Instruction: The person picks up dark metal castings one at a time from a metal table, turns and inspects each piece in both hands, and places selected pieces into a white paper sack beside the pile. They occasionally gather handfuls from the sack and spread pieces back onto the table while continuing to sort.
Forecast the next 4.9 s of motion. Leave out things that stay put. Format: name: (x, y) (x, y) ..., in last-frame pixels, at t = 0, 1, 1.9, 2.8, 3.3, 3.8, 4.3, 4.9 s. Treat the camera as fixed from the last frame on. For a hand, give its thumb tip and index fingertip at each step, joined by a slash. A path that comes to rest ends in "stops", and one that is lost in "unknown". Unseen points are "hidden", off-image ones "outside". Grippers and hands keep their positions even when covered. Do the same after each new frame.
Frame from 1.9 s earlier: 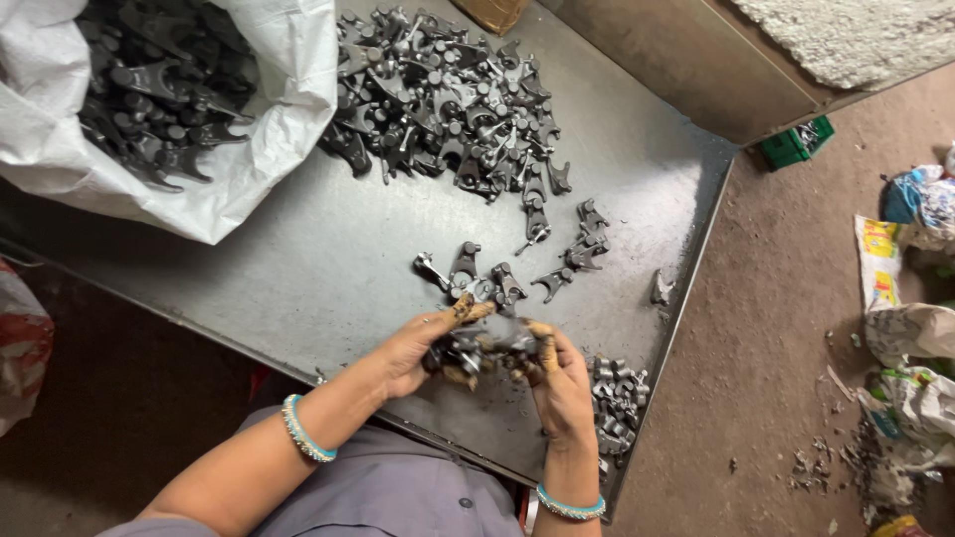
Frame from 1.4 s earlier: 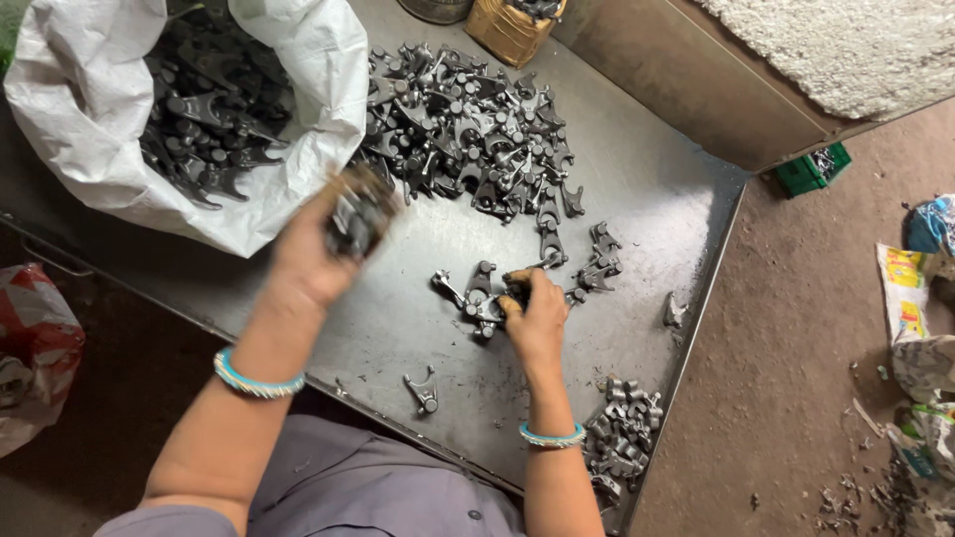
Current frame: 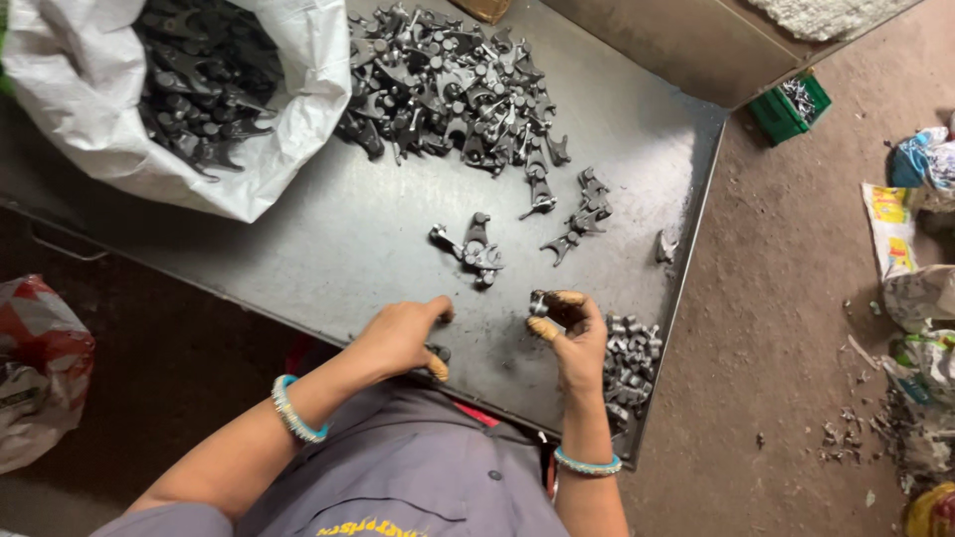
handful of dark castings: hidden (464, 472) (569, 387) (533, 364) (555, 356) (522, 394) (538, 434) (520, 396)
dark forked casting: (477, 230) (477, 230) (477, 230) (570, 311) (615, 343) (569, 375) (611, 378) (577, 403)
dark forked casting: (443, 239) (443, 239) (443, 239) (544, 333) hidden hidden hidden hidden
dark forked casting: (482, 263) (525, 421) (617, 383) hidden hidden hidden hidden hidden
left hand: (441, 372)/(445, 315) (468, 412)/(492, 447) (554, 363)/(569, 367) (531, 323)/(534, 322) (574, 347)/(566, 327) (513, 360)/(528, 359) (565, 433)/(558, 400) (520, 355)/(540, 362)
right hand: (534, 323)/(555, 300) (526, 438)/(535, 411) (612, 389)/(616, 369) (555, 321)/(573, 297) (622, 347)/(624, 328) (574, 370)/(582, 353) (596, 384)/(611, 366) (577, 417)/(586, 386)

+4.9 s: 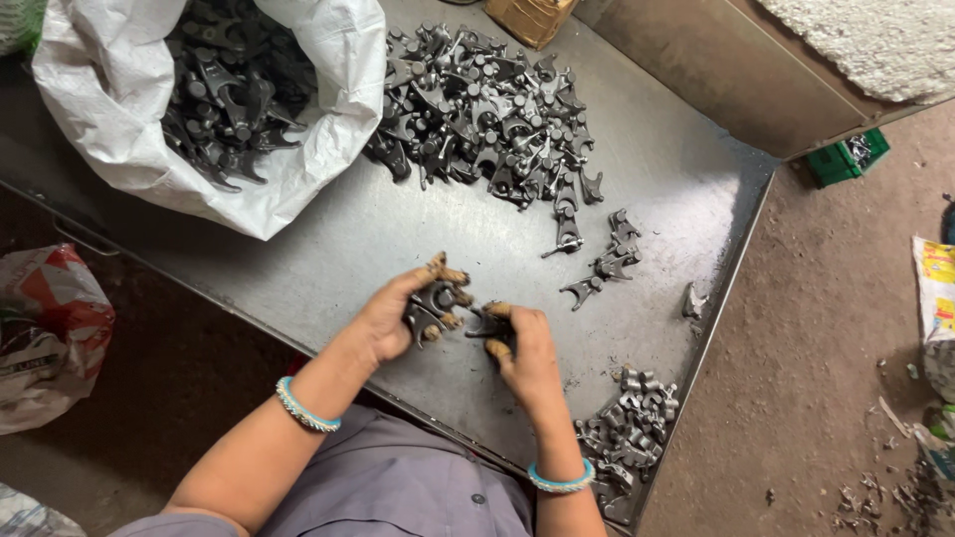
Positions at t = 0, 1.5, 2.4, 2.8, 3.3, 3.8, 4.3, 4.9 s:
pile of dark forked castings: (483, 116) (483, 116) (483, 116) (483, 116) (491, 105) (499, 184) (512, 281) (512, 253)
dark forked casting: (582, 291) (572, 311) (503, 278) (543, 209) hidden hidden hidden hidden
left hand: (435, 264)/(460, 278) (271, 123)/(316, 106) (444, 254)/(446, 258) (474, 148)/(467, 109) (538, 30)/outside (529, 162)/(482, 84) (495, 222)/(466, 191) (407, 113)/(395, 85)
right hand: (492, 341)/(504, 307) (544, 312)/(574, 297) (499, 287)/(508, 268) (531, 211)/(534, 201) outside (493, 100)/(496, 89) (536, 225)/(531, 187) (548, 103)/(562, 80)

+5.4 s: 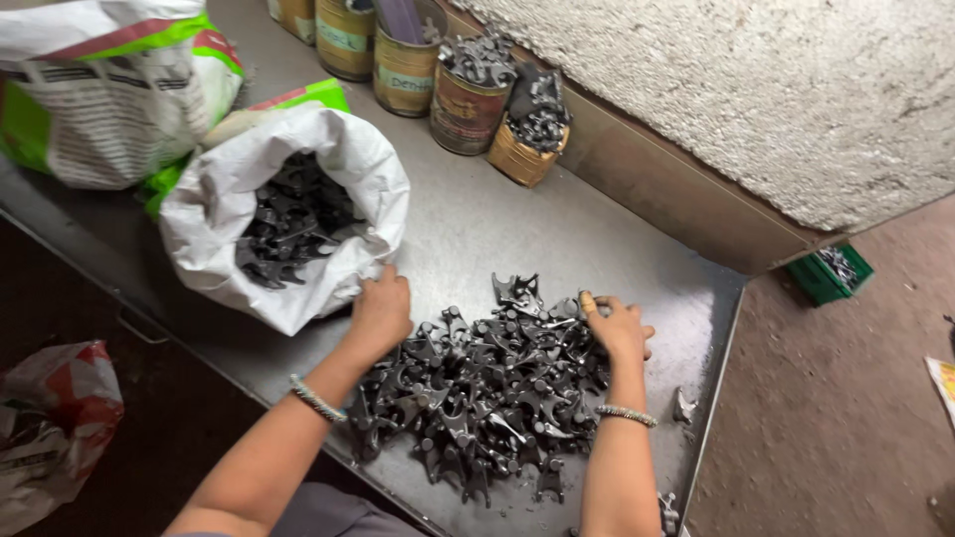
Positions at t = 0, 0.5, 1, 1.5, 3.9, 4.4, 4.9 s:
white sack of castings: (286, 216) (286, 216) (286, 216) (282, 221) (731, 312) stops
pile of dark forked castings: (485, 388) (492, 387) (473, 372) (473, 372) (500, 362) (508, 329) (486, 323)
left hand: (406, 308)/(406, 289) (510, 318)/(505, 304) (226, 301)/(219, 296) (125, 211)/(190, 186) (399, 408)/(447, 343) (439, 360)/(470, 285) (363, 504)/(396, 429)
right hand: (579, 293)/(596, 296) (520, 340)/(530, 335) (443, 243)/(459, 214) (359, 206)/(368, 176) (496, 435)/(528, 387) (485, 428)/(519, 380) outside

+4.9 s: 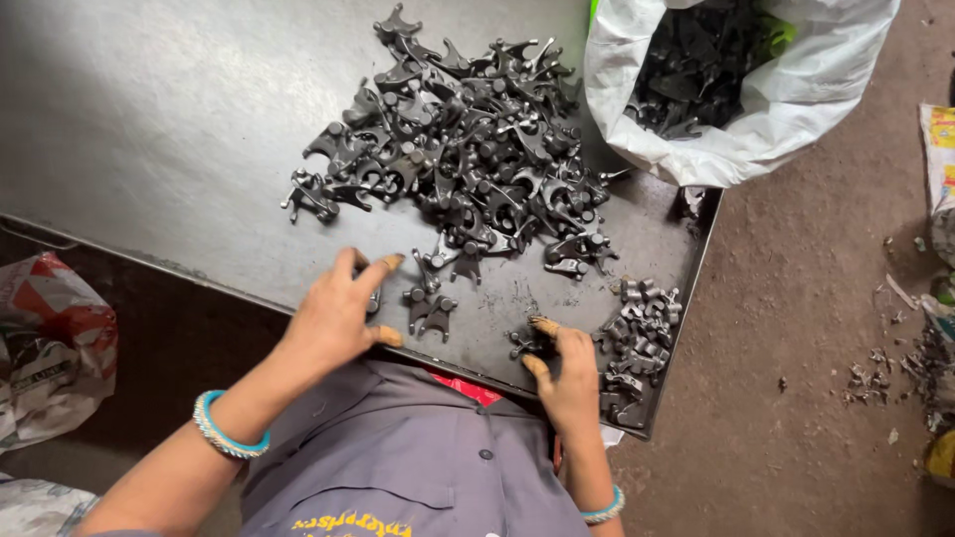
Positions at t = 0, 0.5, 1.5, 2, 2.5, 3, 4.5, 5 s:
handful of dark castings: hidden hidden (515, 252) (528, 277) (501, 260) (495, 270) (518, 279) (519, 279)
dark forked casting: hidden hidden hidden hidden hidden hidden (571, 260) (620, 273)
left hand: (382, 330)/(394, 260) (448, 323)/(436, 278) (538, 253)/(539, 224) (545, 258)/(557, 261) (503, 215)/(525, 229) (507, 230)/(519, 225) (507, 238)/(534, 254) (513, 244)/(527, 242)
right hand: (525, 358)/(541, 326) (654, 341)/(674, 339) (584, 284)/(593, 279) (614, 291)/(617, 284) (548, 302)/(570, 273) (586, 294)/(606, 276) (565, 260)/(572, 246) (621, 288)/(638, 262)

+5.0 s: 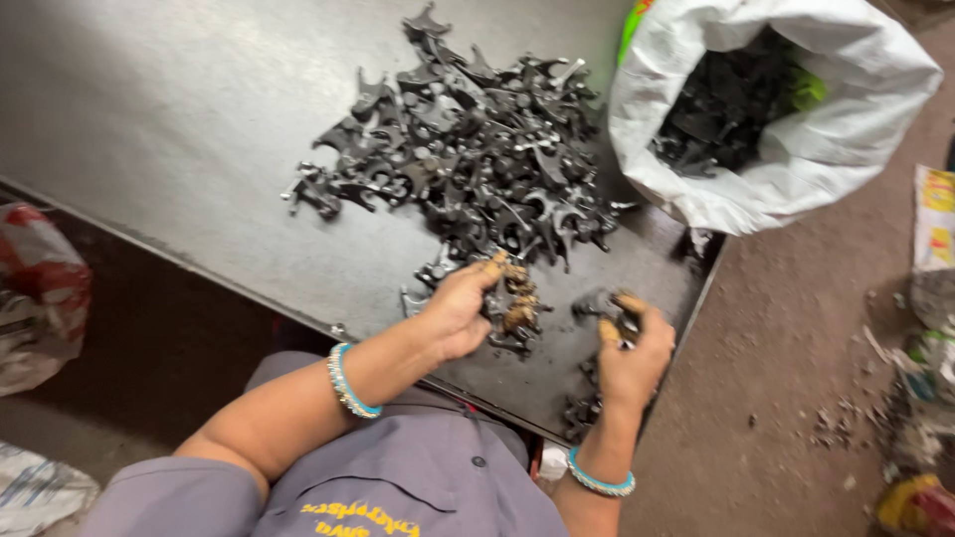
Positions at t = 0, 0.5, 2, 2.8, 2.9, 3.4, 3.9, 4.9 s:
handful of dark castings: (500, 303) (489, 302) (454, 315) hidden hidden hidden hidden hidden
dark forked casting: (604, 310) (605, 313) (568, 331) hidden hidden hidden hidden hidden
handful of dark castings: hidden hidden hidden hidden hidden hidden (417, 218) (491, 317)
left hand: (498, 266)/(513, 266) (492, 259)/(516, 271) (475, 317)/(494, 294) (412, 341)/(414, 270) (422, 330)/(427, 261) (451, 232)/(466, 195) (453, 228)/(451, 208) (505, 280)/(528, 292)
right hand: (603, 326)/(624, 302) (615, 325)/(627, 306) (577, 337)/(588, 333) (483, 368)/(518, 318) (483, 341)/(504, 302) (507, 251)/(516, 225) (528, 311)/(548, 279) (565, 306)/(580, 288)

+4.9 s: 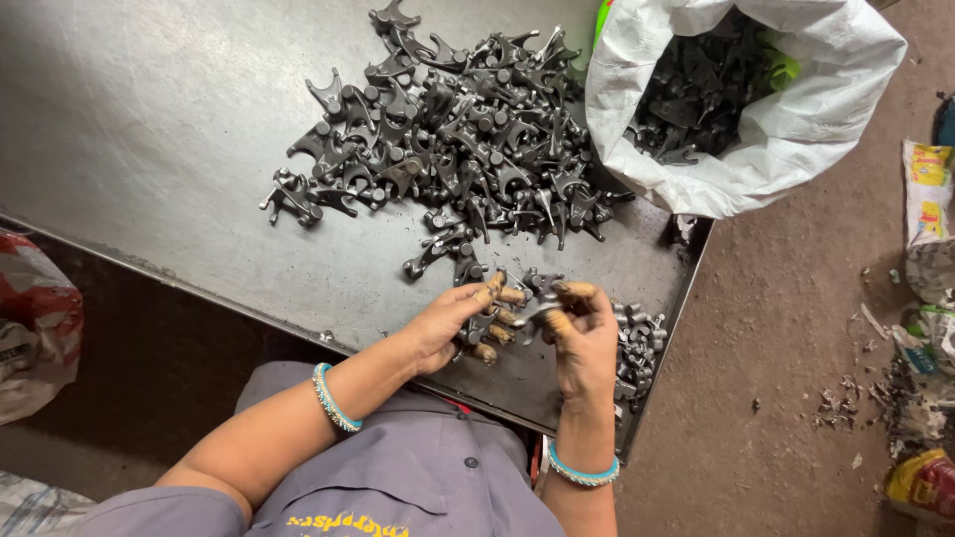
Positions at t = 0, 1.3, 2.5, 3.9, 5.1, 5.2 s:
handful of dark castings: (477, 324) (461, 303) (457, 320) (406, 276) hidden hidden
dark forked casting: hidden (547, 314) (486, 294) hidden hidden hidden
dark forked casting: hidden hidden hidden (489, 254) (535, 312) (543, 308)
left hand: (489, 285)/(514, 296) (466, 264)/(483, 272) (460, 268)/(487, 281) (388, 240)/(410, 251) (426, 290)/(436, 221) (431, 293)/(443, 232)
right hand: (552, 309)/(567, 289) (568, 329)/(563, 319) (522, 275)/(527, 255) (478, 267)/(504, 242) (544, 318)/(568, 303) (544, 327)/(576, 305)

